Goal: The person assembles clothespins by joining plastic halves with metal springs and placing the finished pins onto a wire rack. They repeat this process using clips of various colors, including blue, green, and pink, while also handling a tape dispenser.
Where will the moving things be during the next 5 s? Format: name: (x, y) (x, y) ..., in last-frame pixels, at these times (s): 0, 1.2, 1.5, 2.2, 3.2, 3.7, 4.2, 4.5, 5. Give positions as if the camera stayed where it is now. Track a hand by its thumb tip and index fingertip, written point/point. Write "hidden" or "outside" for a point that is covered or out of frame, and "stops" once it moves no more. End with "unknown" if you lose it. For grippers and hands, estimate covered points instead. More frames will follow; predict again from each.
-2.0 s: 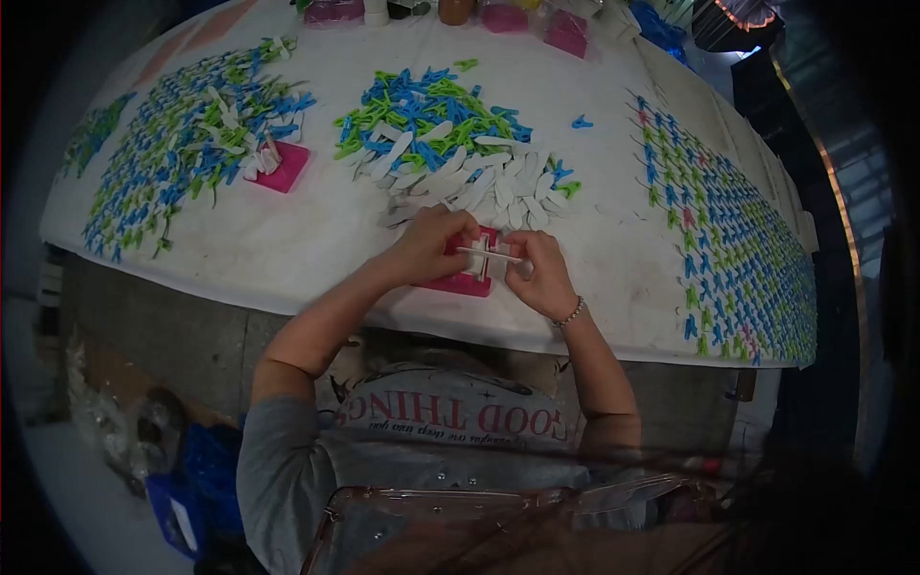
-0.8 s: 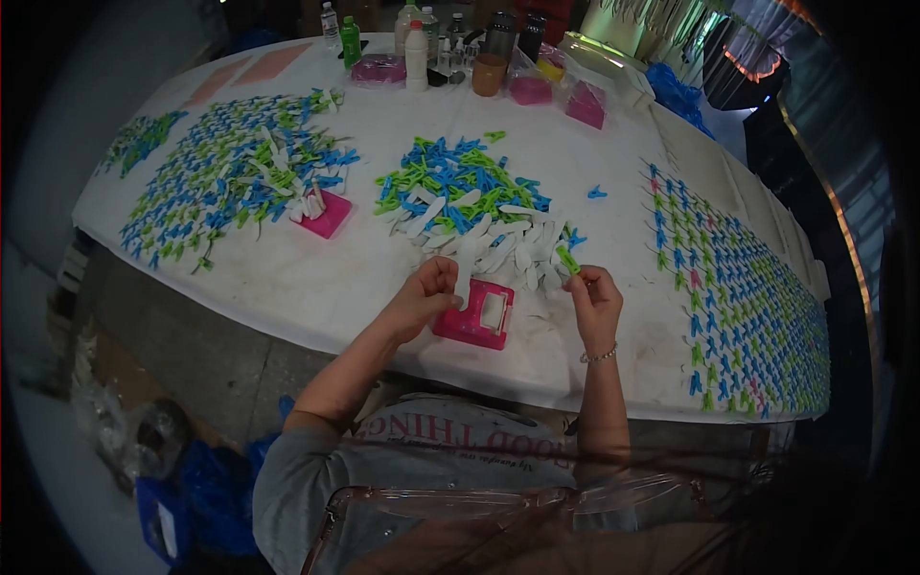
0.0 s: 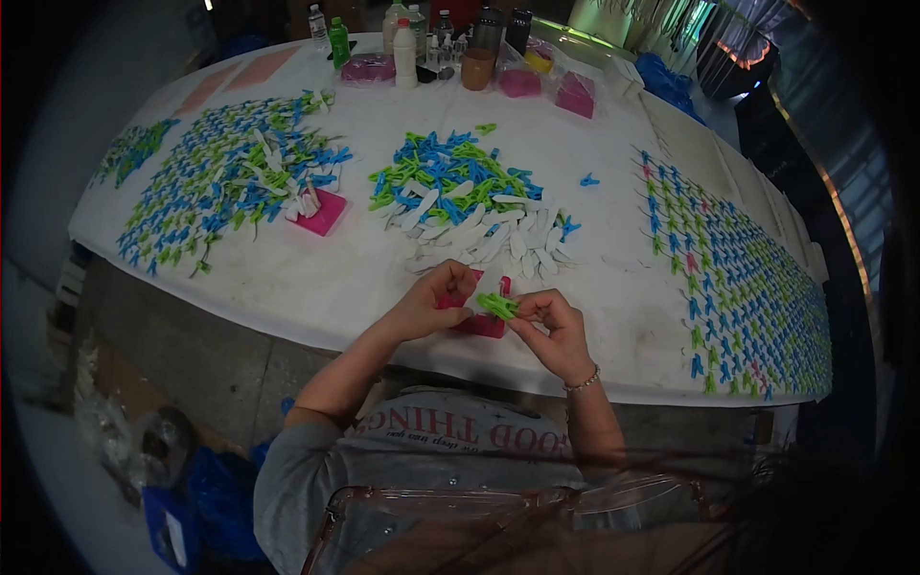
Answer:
green clothespin: (496, 305) (680, 289) stops
flat white strip: (486, 287) (666, 278) (668, 277) hidden hidden hidden hidden hidden hidden
flat white strip: hidden (422, 249) (427, 249) (424, 246) (474, 276) (511, 291) (507, 273) (485, 277) (503, 298)
left hand: (465, 317)/(470, 285) (413, 255)/(407, 240) (417, 256)/(411, 241) (415, 258)/(409, 242) (464, 264)/(465, 256) (484, 296)/(478, 290) (491, 298)/(485, 289) (477, 282)/(480, 255) (478, 304)/(483, 286)
right hand: (511, 323)/(521, 306) (682, 295)/(683, 297) (681, 291)/(682, 292) (627, 273)/(630, 273) (493, 293)/(492, 282) (532, 300)/(530, 289) (498, 299)/(511, 267) (490, 298)/(495, 276) (522, 310)/(520, 288)

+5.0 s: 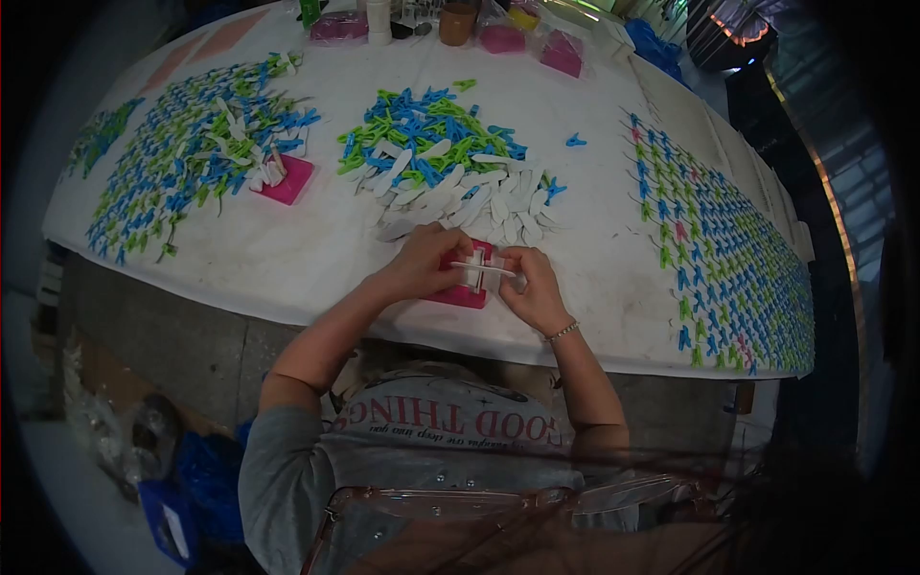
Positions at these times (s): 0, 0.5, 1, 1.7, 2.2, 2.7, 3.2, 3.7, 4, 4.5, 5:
blue clothespin: (552, 188) (552, 188) (557, 195) (486, 278) (495, 289) (637, 278) (682, 285) (674, 288) stops
flat white strip: (484, 269) (477, 252) (429, 249) (460, 261) (473, 266) (616, 260) (664, 274) (667, 274) hidden hidden hidden
flat white strip: hidden hidden hidden hidden hidden (407, 225) (404, 230) (406, 226) (403, 238) (452, 203) (458, 238)
left hand: (458, 274)/(463, 255) (482, 268)/(484, 251) (434, 274)/(428, 245) (449, 291)/(446, 253) (455, 297)/(451, 263) (402, 232)/(397, 211) (396, 230)/(390, 214) (399, 231)/(393, 216) (397, 234)/(391, 220) (450, 219)/(445, 187) (451, 221)/(454, 208)
right hand: (505, 280)/(503, 256) (563, 233)/(561, 200) (563, 201)/(566, 195) (499, 293)/(515, 283) (504, 299)/(505, 281) (623, 288)/(625, 285) (671, 291)/(672, 291) (623, 255)/(624, 253) (569, 231)/(567, 226) (545, 237)/(546, 230) (476, 258)/(476, 246)

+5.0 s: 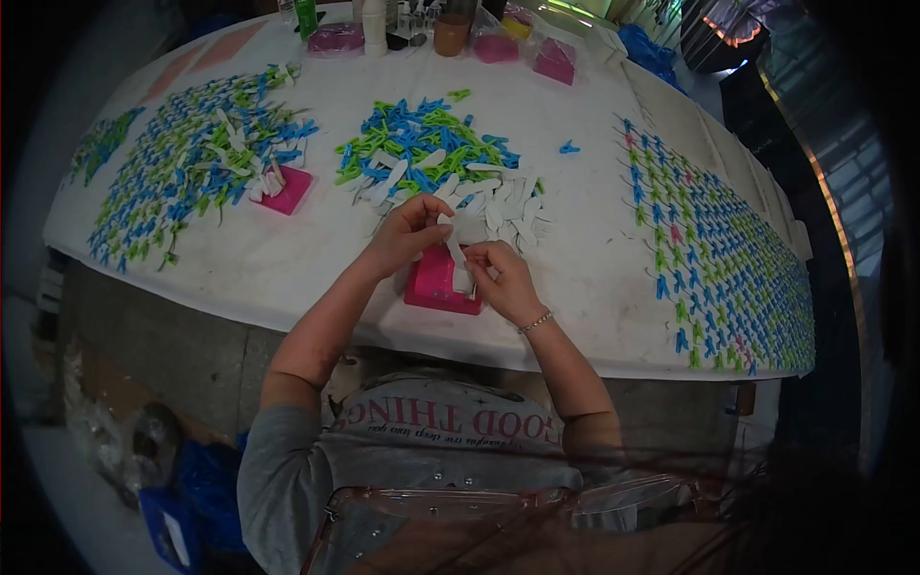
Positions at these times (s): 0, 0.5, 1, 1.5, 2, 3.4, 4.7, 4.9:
blue clothespin: hidden hidden hidden hidden hidden (462, 193) (469, 267) (475, 290)
flat white strip: (453, 246) (475, 270) (483, 242) (458, 253) (487, 275) (401, 248) (445, 264) (487, 271)
left hand: (446, 229)/(448, 216) (450, 272)/(442, 266) (468, 271)/(461, 265) (447, 254)/(453, 224) (460, 280)/(467, 264) (410, 271)/(401, 249) (444, 289)/(436, 257) (447, 301)/(449, 259)
right hand: (470, 265)/(470, 253) (501, 280)/(495, 270) (480, 270)/(493, 233) (470, 279)/(472, 254) (511, 288)/(507, 261) (463, 199)/(471, 194) (490, 272)/(486, 260) (511, 283)/(504, 277)

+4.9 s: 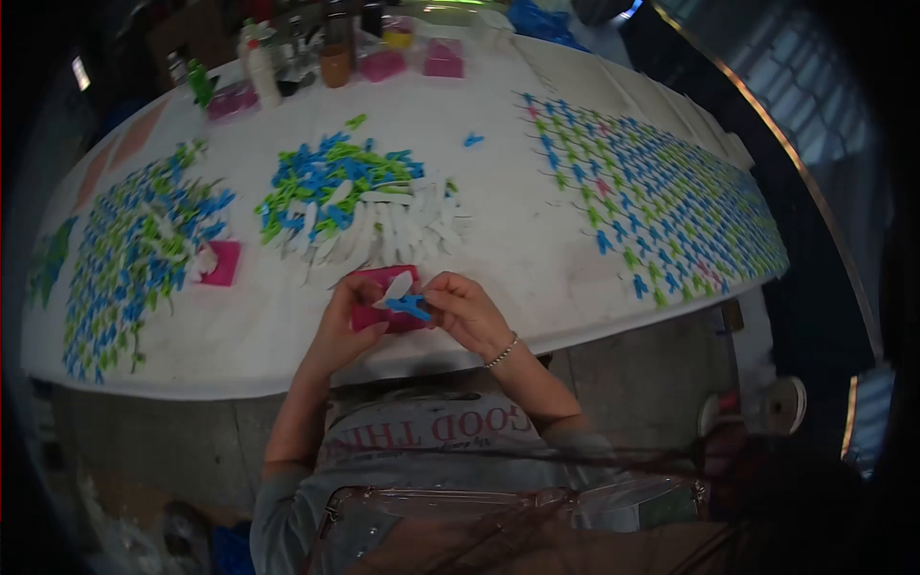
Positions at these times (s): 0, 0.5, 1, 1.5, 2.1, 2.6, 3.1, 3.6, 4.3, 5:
blue clothespin: (408, 306) (606, 273) (611, 267) stops
flat white strip: (397, 289) (600, 265) (604, 261) (613, 263) hidden hidden hidden hidden hidden hidden
flat white strip: hidden (345, 290) (345, 283) (358, 273) (377, 275) (402, 290) (402, 264) (380, 286) (399, 265) (297, 301)
left hand: (385, 325)/(373, 285) (337, 304)/(337, 284) (333, 301)/(333, 288) (344, 271)/(329, 231) (358, 263)/(356, 250) (377, 295)/(372, 291) (395, 293)/(387, 290) (372, 292)/(366, 266) (402, 294)/(398, 278) (315, 324)/(297, 302)
right hand: (438, 289)/(431, 286) (611, 283)/(613, 282) (617, 274)/(619, 272) (455, 282)/(454, 271) (399, 287)/(393, 277) (431, 294)/(421, 286) (408, 287)/(408, 253) (408, 298)/(398, 277) (420, 260)/(408, 236) (343, 208)/(347, 201)

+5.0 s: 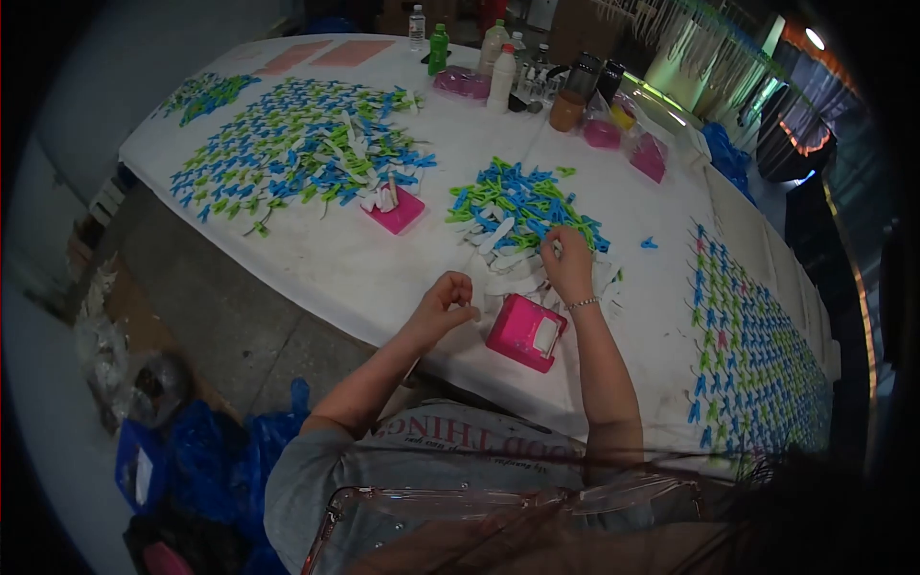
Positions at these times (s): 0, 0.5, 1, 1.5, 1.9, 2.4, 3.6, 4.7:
blue clothespin: (552, 239) (544, 318) (538, 330) (626, 371) (694, 355) (696, 337) stops
flat white strip: (479, 289) (520, 304) (531, 309) (628, 357) (688, 348) (690, 333) (699, 336) (699, 336)
cream pen-like tool: hidden hidden hidden hidden hidden (328, 182) (701, 453) (700, 443)
left hand: (476, 316)/(472, 289) (509, 329)/(511, 294) (512, 332)/(517, 299) (390, 181)/(382, 170) (392, 171)/(382, 164) (339, 183)/(340, 185) (595, 439)/(613, 429) (597, 438)/(614, 430)
right hand: (546, 241)/(551, 237) (559, 332)/(572, 324) (557, 328)/(554, 325) (626, 388)/(630, 386) (693, 366)/(693, 366) (696, 344)/(699, 344) (706, 439)/(705, 437) (703, 430)/(702, 429)

